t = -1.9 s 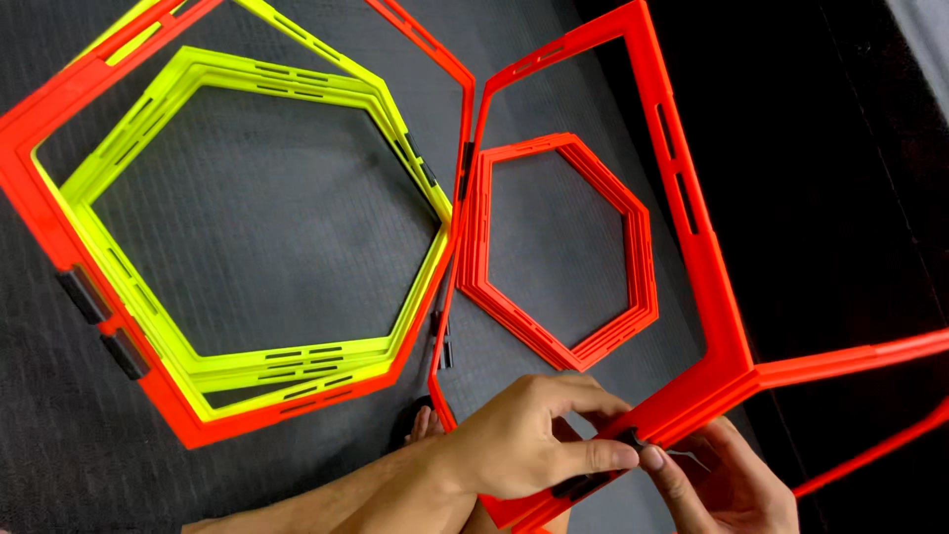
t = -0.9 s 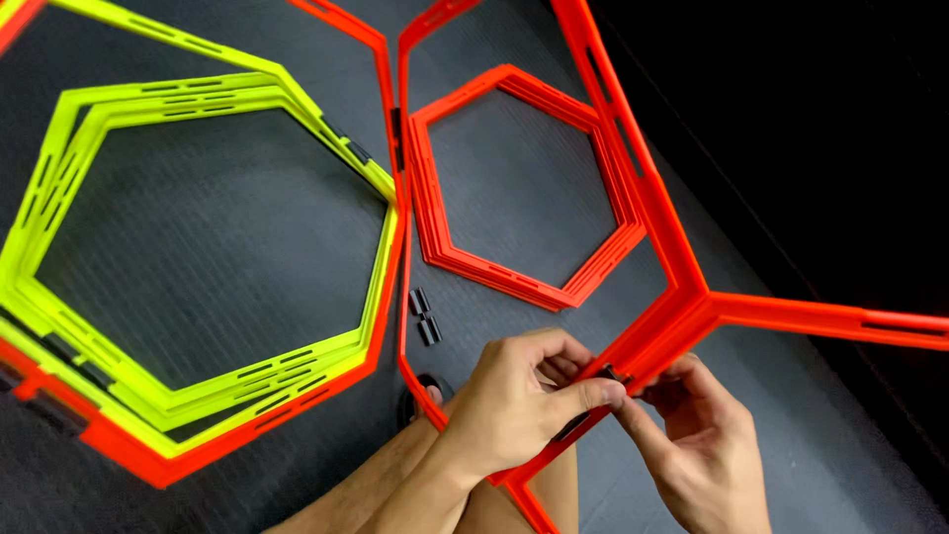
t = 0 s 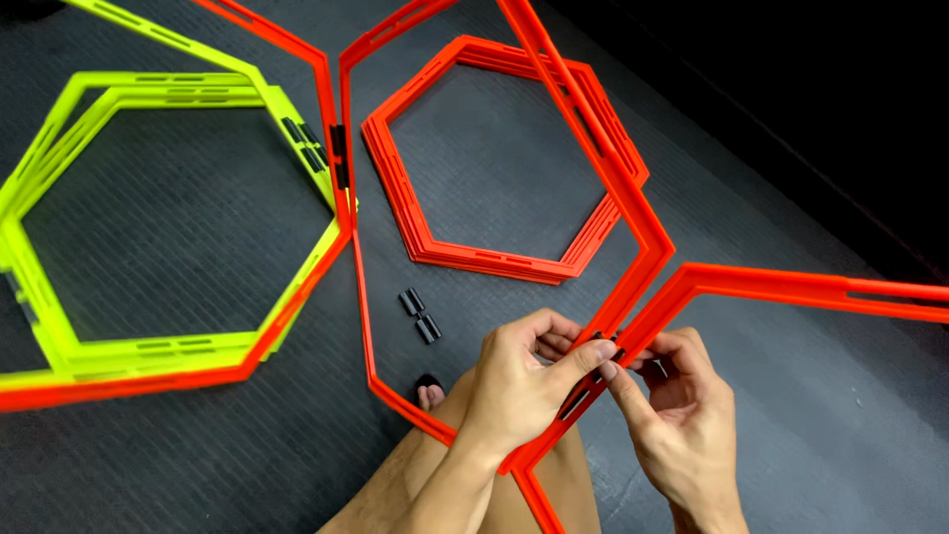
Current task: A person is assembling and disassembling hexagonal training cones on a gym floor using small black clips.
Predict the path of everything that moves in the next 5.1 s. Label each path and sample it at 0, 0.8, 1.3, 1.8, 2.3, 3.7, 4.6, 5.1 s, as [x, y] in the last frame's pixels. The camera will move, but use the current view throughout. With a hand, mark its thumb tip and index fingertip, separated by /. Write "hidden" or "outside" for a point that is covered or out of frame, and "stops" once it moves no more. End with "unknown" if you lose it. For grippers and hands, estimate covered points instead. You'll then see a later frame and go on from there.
red hexagonal ring: [786, 445] [730, 383] [737, 390] [742, 396] [739, 396] [740, 393] [671, 403] [745, 420]
linked red hexagonal rings: [497, 230] [426, 283] [425, 285] [435, 285] [435, 288] [436, 285] [424, 293] [427, 284]
black connector clip: [589, 377] [568, 366] [566, 373] [571, 377] [576, 377] [584, 370] [571, 364] [581, 364]
left hand: [612, 344]/[592, 349] [579, 313]/[570, 321] [582, 318]/[576, 321] [588, 319]/[583, 324] [590, 317]/[581, 322] [596, 314]/[592, 320] [569, 387]/[566, 374] [579, 383]/[564, 380]
right hand: [604, 366]/[622, 347] [579, 337]/[584, 316] [584, 350]/[591, 327] [591, 354]/[597, 331] [585, 366]/[594, 324] [600, 365]/[613, 323] [571, 400]/[573, 383] [580, 395]/[599, 387]

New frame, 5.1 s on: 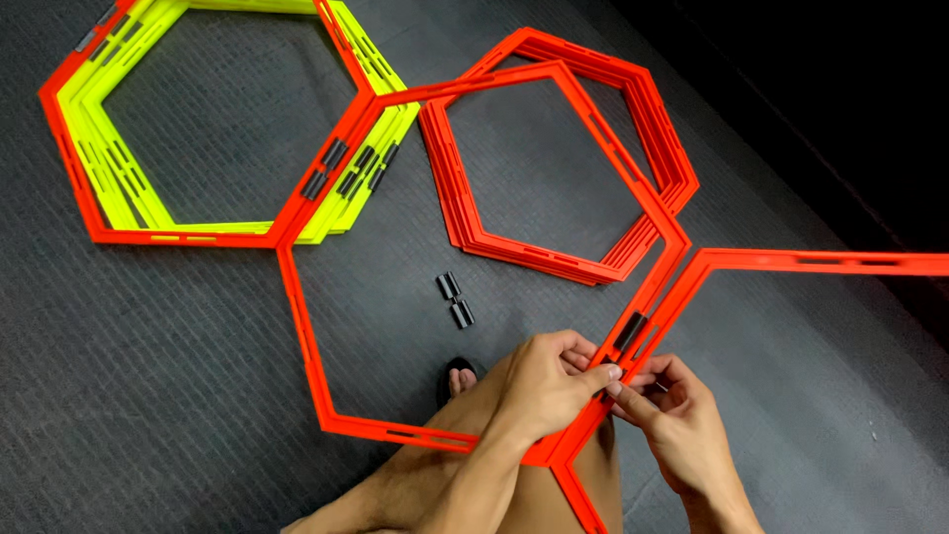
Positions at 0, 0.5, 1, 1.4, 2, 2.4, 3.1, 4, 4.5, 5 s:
red hexagonal ring: [786, 423] [786, 421] [770, 402] [764, 383] [766, 316] [727, 263] [674, 134] [571, 163] [561, 163] [561, 163]
linked red hexagonal rings: [474, 260] [478, 263] [477, 280] [470, 286] [465, 272] [405, 250] [146, 301] [73, 306] [66, 307] [122, 279]
black connector clip: [620, 353] [622, 351] [607, 349] [601, 347] [605, 342] [507, 324] outside outside outside outside
left hand: [618, 370]/[602, 367] [620, 362]/[601, 361] [604, 353]/[593, 355] [599, 349]/[594, 352] [583, 348]/[586, 353] [512, 376]/[488, 314] outside outside outside outside
right hand: [615, 384]/[634, 378] [615, 385]/[632, 376] [604, 394]/[616, 374] [591, 406]/[612, 362] [568, 409]/[575, 359] [736, 379]/[755, 327] [598, 250]/[594, 200] [565, 263]/[563, 245] [524, 252]/[526, 235] [458, 291]/[464, 269]

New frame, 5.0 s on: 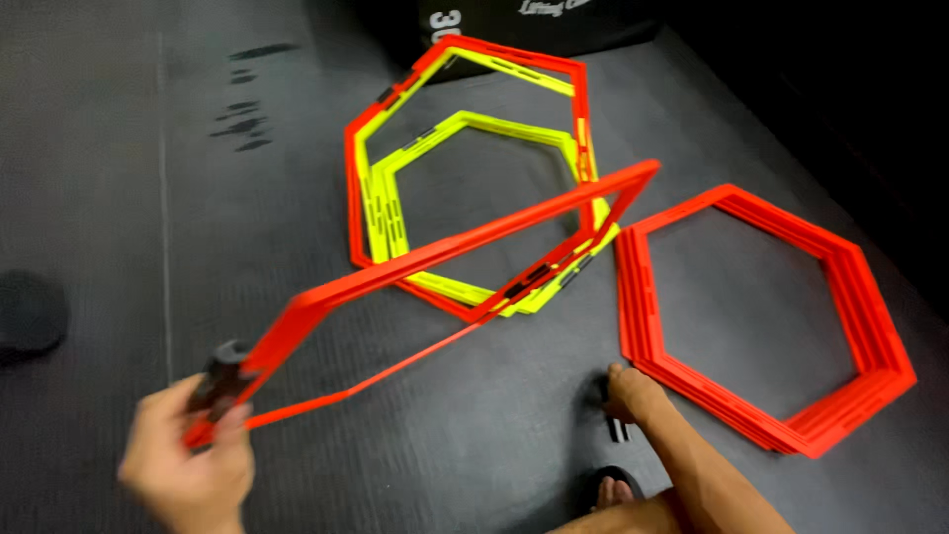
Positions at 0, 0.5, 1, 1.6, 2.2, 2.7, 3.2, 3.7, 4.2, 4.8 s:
linked red hexagonal rings: [423, 309] [482, 286] [531, 294] [595, 333] [632, 413] [594, 427] [547, 412] [539, 406] [546, 402] [551, 400]
black connector clip: [220, 383] [306, 372] [400, 385] [570, 446] outside outside outside outside outside outside
black connector clip: [612, 415] [617, 397] [616, 396] [626, 402] [622, 390] stops
left hand: [240, 414]/[202, 383] [310, 401]/[280, 369] [375, 430]/[359, 410] [474, 468]/[490, 466] outside outside outside outside outside outside
right hand: [604, 402]/[615, 383] [610, 390]/[619, 381] [608, 391]/[614, 383] [582, 377]/[584, 345] outside/[719, 515] outside outside outside/[612, 514] outside/[628, 496] outside/[644, 485]

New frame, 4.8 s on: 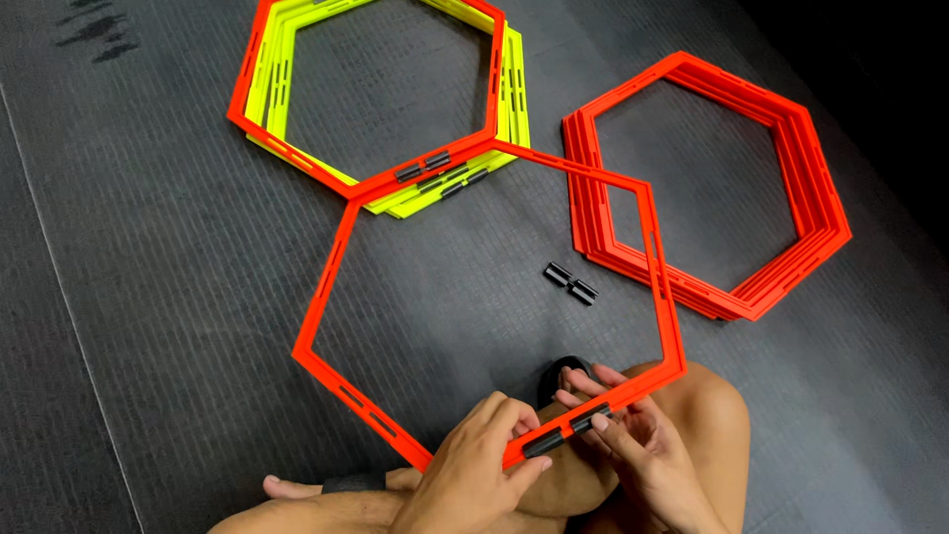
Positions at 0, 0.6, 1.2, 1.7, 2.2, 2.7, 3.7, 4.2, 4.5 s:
linked red hexagonal rings: [492, 300] [499, 300] [499, 304] [497, 301] [492, 277] [490, 284] [488, 281] [486, 276] [478, 277]
black connector clip: [568, 430] [568, 430] [562, 417] [555, 406] [554, 392] [562, 391] [555, 387] [544, 387] [541, 394]
left hand: [546, 463]/[532, 435] [545, 459]/[534, 434] [544, 442]/[523, 423] [540, 432]/[520, 411] [536, 425]/[523, 407] [523, 400]/[526, 397] [522, 415]/[514, 393] [515, 415]/[506, 394] [514, 417]/[502, 396]
right hand: [595, 417]/[592, 368] [591, 419]/[588, 376] [570, 413]/[562, 383] [567, 411]/[563, 377] [561, 402]/[564, 395] [562, 386]/[563, 349] [555, 398]/[560, 361] [543, 401]/[556, 366] [556, 420]/[580, 427]

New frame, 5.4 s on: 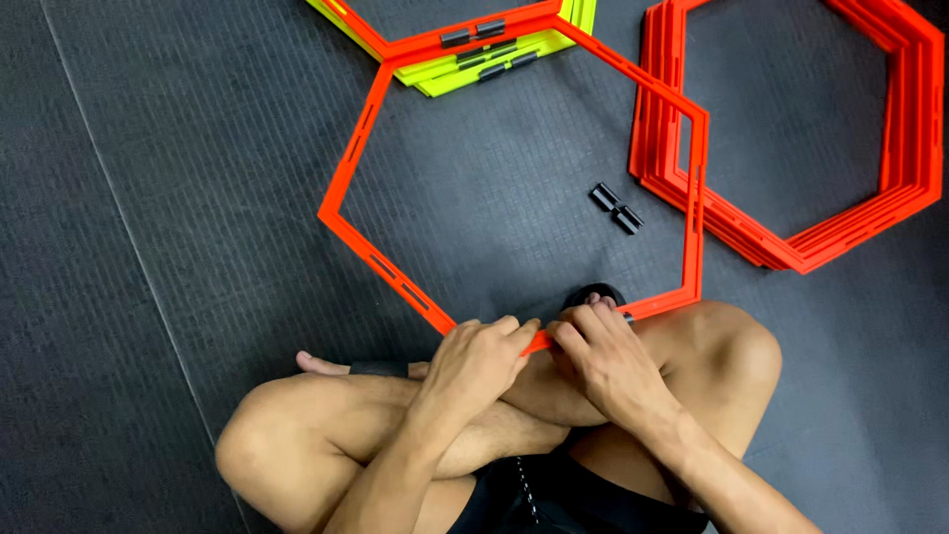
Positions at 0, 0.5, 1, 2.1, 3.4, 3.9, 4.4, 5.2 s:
linked red hexagonal rings: [516, 178] [510, 187] [509, 184] [490, 184] [517, 185] [519, 185] [524, 181] [511, 160]
black connector clip: [571, 335] [569, 340] [571, 340] [584, 326] [605, 337] [607, 337] [601, 342] [600, 360]
left hand: [529, 354]/[527, 343] [543, 358]/[536, 338] [546, 359]/[535, 341] [545, 340]/[542, 308] [561, 350]/[562, 331] [594, 362]/[590, 312] [583, 327]/[571, 336] [562, 290]/[550, 322]
right hand: [553, 350]/[556, 334] [567, 352]/[567, 326] [571, 353]/[573, 329] [571, 306]/[586, 319] [626, 331]/[627, 319] [605, 341]/[614, 322] [600, 341]/[605, 321] [603, 338]/[621, 340]

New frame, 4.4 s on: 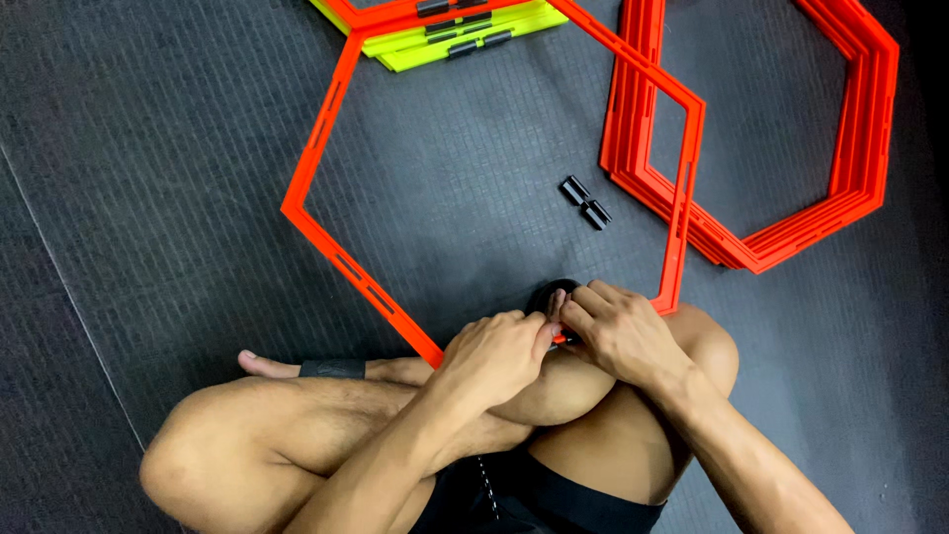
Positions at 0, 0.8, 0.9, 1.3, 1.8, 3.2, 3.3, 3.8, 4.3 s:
linked red hexagonal rings: [497, 171] [484, 149] [470, 153] [465, 159] [356, 108] [226, 133] [263, 141] [359, 229] [141, 78]
black connector clip: [568, 338] [567, 358] [566, 355] [724, 304] [573, 197] [562, 229] [564, 232] [568, 224] [568, 224]
left hand: [553, 328]/[539, 334] [534, 291]/[520, 322] [531, 298]/[512, 313] [487, 316]/[489, 291] [240, 218]/[127, 192] [28, 280]/outside [101, 300]/[16, 272] [305, 414]/[212, 410] outside
right hand: [567, 338]/[573, 319] [572, 338]/[591, 341] [570, 343]/[582, 335] [682, 283]/[699, 276] [588, 219]/[583, 197] [540, 233]/[576, 225] [540, 211]/[576, 212] [570, 167]/[704, 64] [576, 191]/[593, 258]

